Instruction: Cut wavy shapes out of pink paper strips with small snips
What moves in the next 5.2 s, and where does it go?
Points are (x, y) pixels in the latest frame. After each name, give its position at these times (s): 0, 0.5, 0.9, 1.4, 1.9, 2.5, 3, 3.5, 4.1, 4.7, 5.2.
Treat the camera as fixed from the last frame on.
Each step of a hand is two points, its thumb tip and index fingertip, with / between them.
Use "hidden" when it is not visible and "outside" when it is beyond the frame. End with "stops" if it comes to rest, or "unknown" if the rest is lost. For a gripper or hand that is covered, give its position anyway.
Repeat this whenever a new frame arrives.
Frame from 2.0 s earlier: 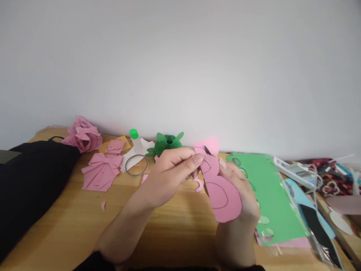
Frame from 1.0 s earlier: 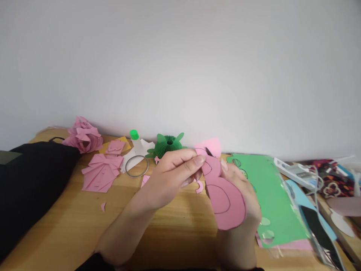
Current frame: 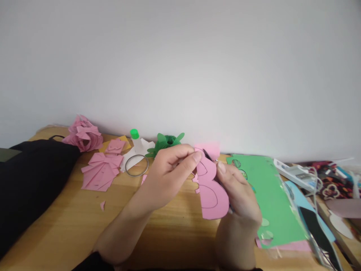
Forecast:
pink scalloped paper with drawn arcs: (210, 184) (204, 183) (203, 183) (197, 182) (197, 183) (189, 181) (190, 183) (191, 183) (189, 184) (185, 186) (187, 182)
small black snips: (211, 159) (215, 173) (215, 174) (216, 175) (216, 175) (215, 176) (215, 176) (215, 176) (215, 176) (215, 178) (224, 172)
pink triangular paper offcut: hidden hidden hidden hidden hidden hidden hidden hidden hidden (208, 158) (189, 170)
right hand: (217, 164)/(211, 187) (217, 161)/(220, 193) (216, 161)/(218, 193) (219, 162)/(215, 191) (219, 162)/(216, 192) (217, 164)/(217, 193) (218, 163)/(218, 194) (218, 162)/(213, 191) (218, 162)/(216, 193) (216, 166)/(218, 195) (228, 156)/(214, 180)

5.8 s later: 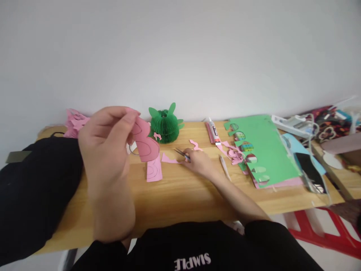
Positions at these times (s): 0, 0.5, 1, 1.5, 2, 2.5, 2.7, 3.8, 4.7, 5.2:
pink scalloped paper with drawn arcs: (143, 139) (159, 138) (174, 138) (179, 138) (182, 136) (182, 138) (177, 137) (181, 137) (185, 135) (201, 104)
small black snips: (183, 155) (235, 153) (235, 155) (248, 149) (246, 168) (241, 215) (264, 134) (241, 143) (242, 147) (249, 106)
pink triangular paper offcut: (169, 159) (230, 145) (229, 146) hidden hidden hidden hidden hidden hidden hidden
right hand: (184, 159)/(184, 156) (230, 154)/(228, 154) (231, 158)/(232, 156) (241, 149)/(241, 152) unknown

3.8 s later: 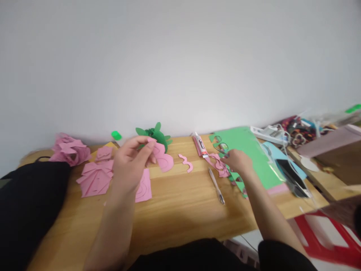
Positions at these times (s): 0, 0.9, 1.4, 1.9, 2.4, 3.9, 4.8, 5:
pink scalloped paper with drawn arcs: (161, 154) (164, 152) (171, 127) (175, 127) (175, 130) (151, 130) stops
small black snips: (225, 154) (224, 158) (208, 126) (209, 125) (212, 125) (175, 138) stops
left hand: (156, 143)/(152, 142) (157, 142)/(152, 143) (157, 125)/(157, 131) (163, 130)/(165, 137) (177, 137)/(175, 134) (160, 125)/(160, 138) (159, 125)/(161, 135) (160, 126)/(160, 140)
right hand: (221, 158)/(225, 161) (217, 158)/(218, 167) (186, 124)/(188, 136) (190, 122)/(197, 133) (190, 122)/(195, 132) (175, 129)/(174, 153) stops

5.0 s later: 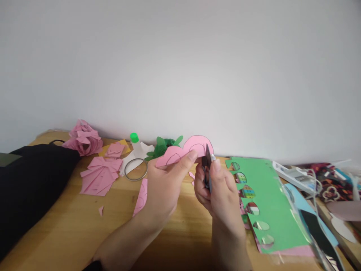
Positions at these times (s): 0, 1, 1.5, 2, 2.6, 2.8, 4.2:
left hand: (195, 150)/(190, 166) (197, 150)/(195, 163) (198, 149)/(197, 163) (198, 149)/(197, 168) (194, 153)/(192, 161) (195, 153)/(197, 162) (198, 158)/(197, 175)

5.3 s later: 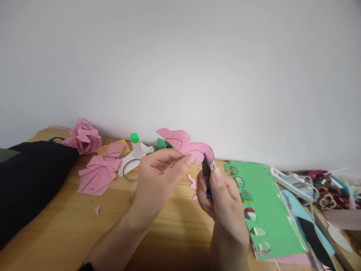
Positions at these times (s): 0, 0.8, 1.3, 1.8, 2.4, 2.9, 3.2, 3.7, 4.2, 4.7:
pink scalloped paper with drawn arcs: (188, 146) (189, 145) (189, 143) (190, 142) (190, 142) (193, 143) (194, 142) (197, 141) (196, 141) (197, 144)
left hand: (189, 156)/(191, 165) (191, 155)/(191, 166) (189, 154)/(189, 159) (187, 152)/(187, 154) (193, 157)/(197, 167) (196, 158)/(200, 166) (196, 158)/(199, 167) (195, 157)/(203, 161) (194, 158)/(202, 162) (195, 161)/(199, 169)

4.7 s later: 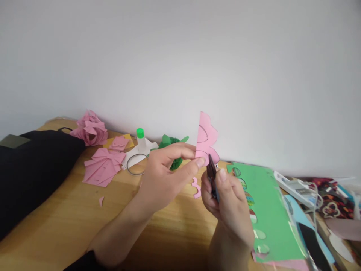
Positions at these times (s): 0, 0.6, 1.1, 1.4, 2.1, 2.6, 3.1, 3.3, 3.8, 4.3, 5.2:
pink scalloped paper with drawn arcs: (206, 142) (208, 142) (209, 142) (209, 143) (216, 143) (219, 148) (219, 147) (219, 148) (222, 151) (223, 152) (226, 160)
left hand: (203, 158)/(207, 167) (203, 160)/(206, 168) (203, 157)/(210, 166) (202, 160)/(207, 167) (201, 158)/(207, 164) (204, 161)/(208, 172) (203, 161)/(206, 172) (203, 161)/(206, 172) (203, 160)/(207, 171) (204, 161)/(206, 171) (205, 166)/(208, 176)
right hand: (216, 168)/(207, 194) (217, 168)/(208, 195) (218, 169)/(210, 195) (218, 168)/(211, 196) (218, 171)/(210, 198) (218, 170)/(210, 198) stops

